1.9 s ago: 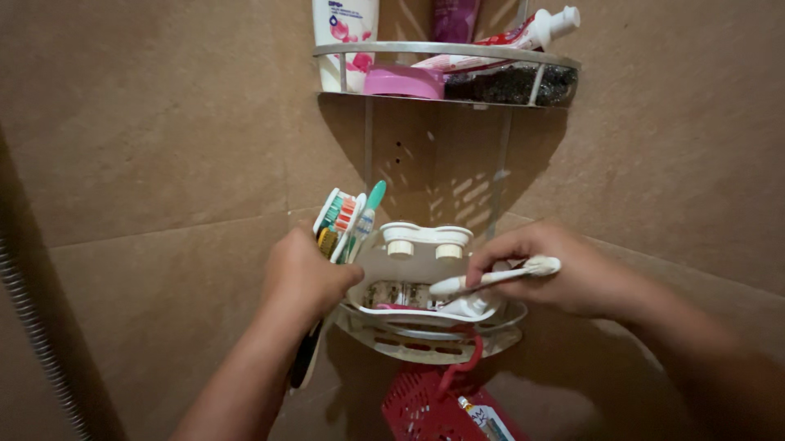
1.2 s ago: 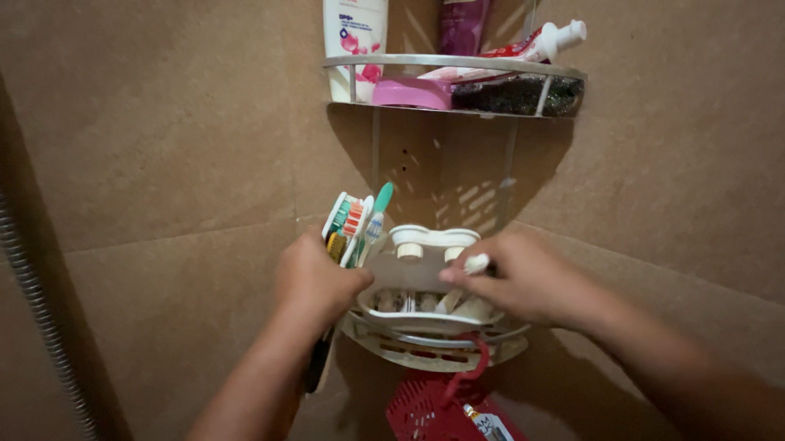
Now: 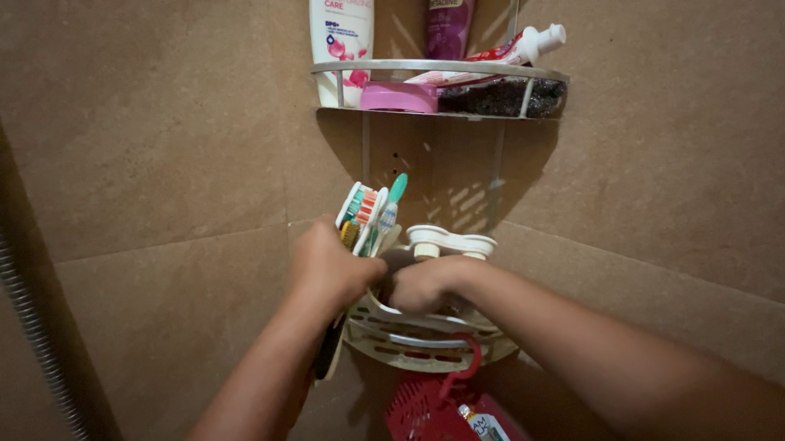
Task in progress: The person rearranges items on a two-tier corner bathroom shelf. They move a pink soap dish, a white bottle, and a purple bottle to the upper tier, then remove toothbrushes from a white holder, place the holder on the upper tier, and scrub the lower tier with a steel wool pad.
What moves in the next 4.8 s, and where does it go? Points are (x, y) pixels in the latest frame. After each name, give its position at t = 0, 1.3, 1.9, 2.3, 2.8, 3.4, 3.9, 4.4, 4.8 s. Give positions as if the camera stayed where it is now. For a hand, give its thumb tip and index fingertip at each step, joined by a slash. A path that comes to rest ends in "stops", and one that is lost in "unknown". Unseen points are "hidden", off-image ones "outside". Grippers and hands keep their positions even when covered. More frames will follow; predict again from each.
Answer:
white toothbrush holder: (435, 306) (435, 306) (435, 306) (435, 306) (435, 306) (435, 306) (424, 295) (424, 284) (420, 279)
bunch of toothbrushes: (355, 251) (349, 252) (340, 259) (342, 267) (344, 268) (340, 268) (329, 254) stops
lime green and white toothbrush: hidden (353, 280) (347, 288) (350, 299) (351, 300) (349, 300) (338, 288) (344, 270) (339, 270)
teal toothbrush: (388, 211) (376, 208) (366, 212) (368, 219) (369, 220) (367, 221) (354, 208) (357, 201) (350, 204)
red and yellow toothbrush: hidden (318, 322) (313, 335) (315, 339) (315, 343) (312, 340) (303, 328) (315, 306) (312, 305)
left hand: (380, 268)/(347, 238) (373, 261)/(355, 245) (366, 266)/(345, 254) (367, 272)/(349, 259) (367, 274)/(343, 266) (367, 274)/(342, 260) (356, 262)/(335, 248) (363, 243)/(348, 244) (358, 243)/(349, 245)
right hand: (396, 312)/(397, 313) (475, 16)/outside (504, 41)/outside (514, 333)/(474, 309) (505, 310)/(448, 298) (500, 262)/(487, 257) (504, 269)/(484, 267) (495, 280)/(458, 271) (470, 259)/(454, 257)

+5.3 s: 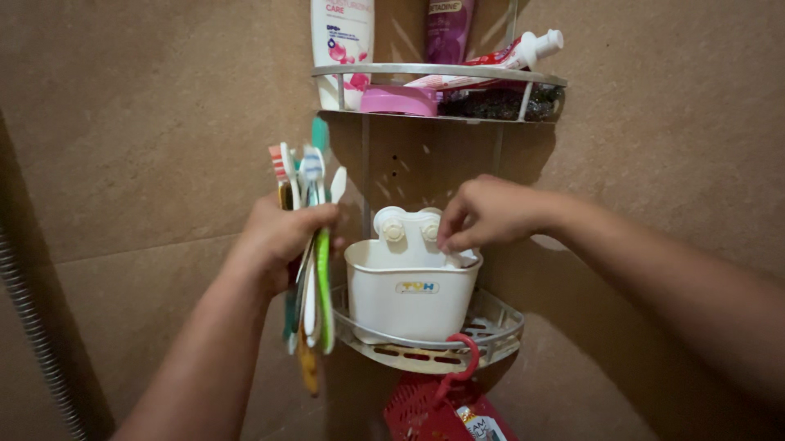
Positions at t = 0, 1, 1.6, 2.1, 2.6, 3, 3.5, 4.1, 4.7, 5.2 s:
bunch of toothbrushes: (305, 233) (358, 254) (315, 253) (331, 258) (346, 259) (372, 257) (386, 262) (352, 262) (356, 265) (361, 262)
green and white toothbrush: hidden (383, 216) (416, 210) (456, 232) (466, 236) (479, 242) (476, 241) stops
lime green and white toothbrush: (321, 251) (373, 270) (333, 264) (349, 269) (362, 269) (389, 270) (407, 283) (470, 208) (454, 231) (458, 239)
teal toothbrush: (318, 196) (362, 216) (317, 229) (338, 233) (354, 236) (383, 236) (397, 237) (363, 239) (367, 241) (373, 241)
red and yellow toothbrush: (298, 288) (355, 316) (320, 316) (337, 320) (349, 321) (372, 323) (381, 331) (356, 316) (362, 319) (363, 318)
left hand: (336, 219)/(330, 217) (387, 225)/(391, 220) (334, 218)/(335, 220) (352, 217)/(353, 222) (365, 211)/(368, 226) (398, 218)/(392, 225) (417, 235)/(412, 225) (379, 215)/(374, 221) (381, 216)/(375, 222) (389, 215)/(381, 226)
right hand: (452, 250)/(442, 245) (391, 208)/(392, 211) (474, 150)/(460, 150) (451, 207)/(459, 201) (470, 222)/(472, 205) (471, 232)/(471, 208) (388, 205)/(391, 195) (500, 137)/(504, 133) (460, 191)/(466, 180) (462, 212)/(467, 201)

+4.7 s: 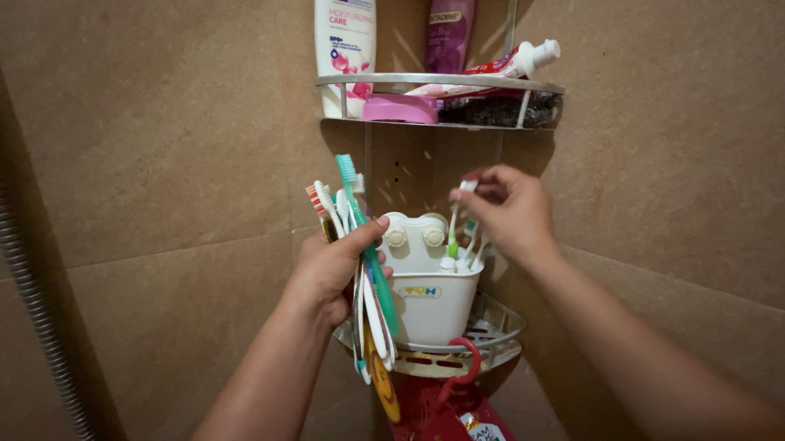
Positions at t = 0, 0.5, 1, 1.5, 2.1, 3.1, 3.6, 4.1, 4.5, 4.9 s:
bunch of toothbrushes: (358, 269) (362, 266) (389, 272) (347, 263) (341, 262) (369, 263) (378, 265) (344, 272) (355, 271) (372, 275)
teal toothbrush: (368, 246) (374, 246) (413, 249) (425, 215) (450, 234) (469, 239) stops
gray, teal and white toothbrush: hidden hidden hidden (355, 253) (343, 253) (379, 253) (393, 271) (449, 210) (460, 226) (456, 238)
pink and white toothbrush: hidden hidden hidden hidden hidden hidden hidden (350, 274) (364, 275) (384, 282)
red and yellow toothbrush: (363, 322) (364, 322) (376, 327) (347, 317) (342, 317) (365, 323) (365, 316) (340, 320) (349, 320) (361, 321)
left hand: (383, 222)/(376, 228) (390, 221)/(382, 232) (436, 248)/(421, 246) (385, 222)/(371, 228) (367, 208)/(357, 224) (388, 200)/(393, 221) (412, 214)/(412, 239) (363, 226)/(364, 239) (375, 225)/(376, 238) (403, 235)/(401, 251)
right hand: (460, 198)/(466, 187) (462, 218)/(467, 208) (416, 192)/(421, 184) (470, 159)/(473, 151) (447, 204)/(451, 183) (438, 193)/(436, 184) (416, 184)/(414, 186) (517, 153)/(511, 154) (459, 186)/(461, 171) (447, 212)/(452, 201)

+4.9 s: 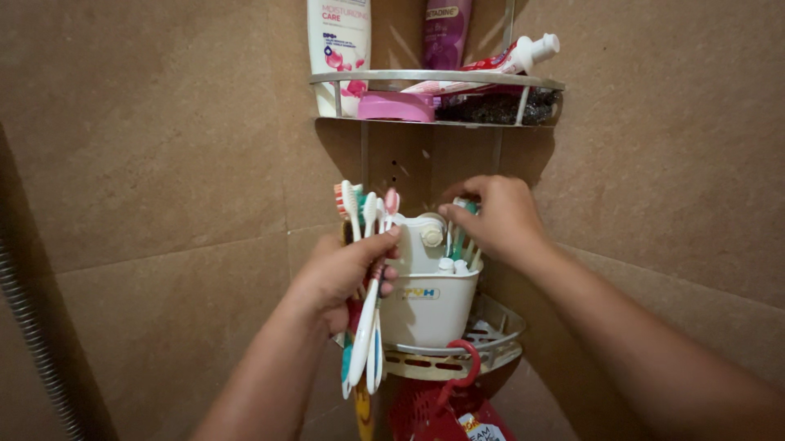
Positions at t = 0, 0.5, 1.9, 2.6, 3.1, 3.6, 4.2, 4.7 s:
bunch of toothbrushes: (367, 274) (380, 270) (367, 271) (378, 270) (334, 241) (335, 243) (314, 209) (315, 213)
pink and white toothbrush: (374, 282) (392, 280) (450, 242) (442, 239) (442, 239) (442, 239) hidden hidden
red and yellow toothbrush: (356, 321) (367, 317) (359, 316) (365, 316) (359, 276) (387, 273) (428, 158) (438, 229)
left hand: (396, 233)/(395, 249) (413, 222)/(412, 241) (389, 236)/(399, 231) (401, 211)/(409, 229) (341, 196)/(336, 216) (291, 165)/(317, 188) (251, 134)/(286, 170) (248, 142)/(301, 174)
right hand: (441, 209)/(446, 198) (419, 196)/(419, 186) (453, 218)/(450, 208) (408, 200)/(410, 183) (368, 303)/(363, 267) (376, 265)/(368, 276) (435, 185)/(422, 186) (430, 238)/(435, 223)

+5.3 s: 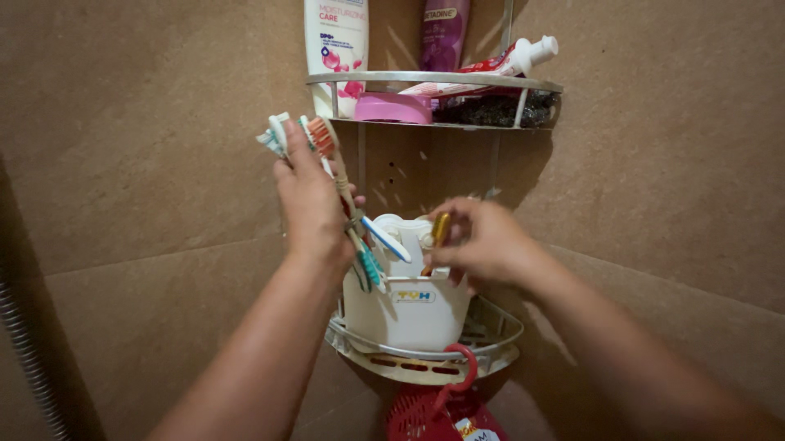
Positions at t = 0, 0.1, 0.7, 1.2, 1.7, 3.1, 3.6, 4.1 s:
bunch of toothbrushes: (341, 206) (343, 204) (370, 181) (385, 191) (383, 203) (366, 217) (355, 241) (359, 246)
left hand: (285, 124)/(316, 148) (289, 120)/(321, 143) (337, 97)/(392, 115) (417, 220)/(415, 193) (389, 241)/(410, 212) (375, 246)/(371, 220) (363, 267)/(362, 235) (374, 280)/(368, 245)
right hand: (430, 257)/(434, 226) (435, 235)/(439, 200) (381, 145)/(377, 152) (403, 128)/(395, 149) (380, 102)/(356, 116) (350, 219)/(369, 176) (345, 252)/(365, 225) (365, 267)/(363, 208)

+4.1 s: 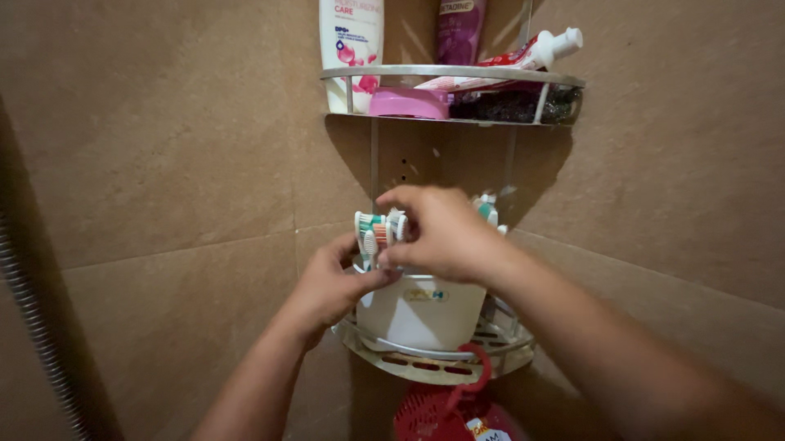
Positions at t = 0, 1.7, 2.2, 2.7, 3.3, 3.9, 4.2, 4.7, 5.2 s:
red and white toothpaste tube: (507, 65) (502, 93) (427, 234) (402, 258) (407, 253) (428, 257) stops
left hand: (393, 277)/(387, 241) (386, 241)/(373, 224) (387, 249)/(343, 207) (385, 242)/(372, 223) (387, 251)/(377, 229) (392, 249)/(369, 223) (391, 247)/(373, 224) (425, 277)/(383, 230) (419, 286)/(383, 232)
right hand: (385, 263)/(384, 205) (559, 22)/(554, 8) (435, 178)/(418, 182) (388, 222)/(384, 210) (400, 251)/(401, 225) (426, 241)/(425, 222) (446, 115)/(443, 103) (515, 90)/(511, 77) (469, 83)/(478, 80)

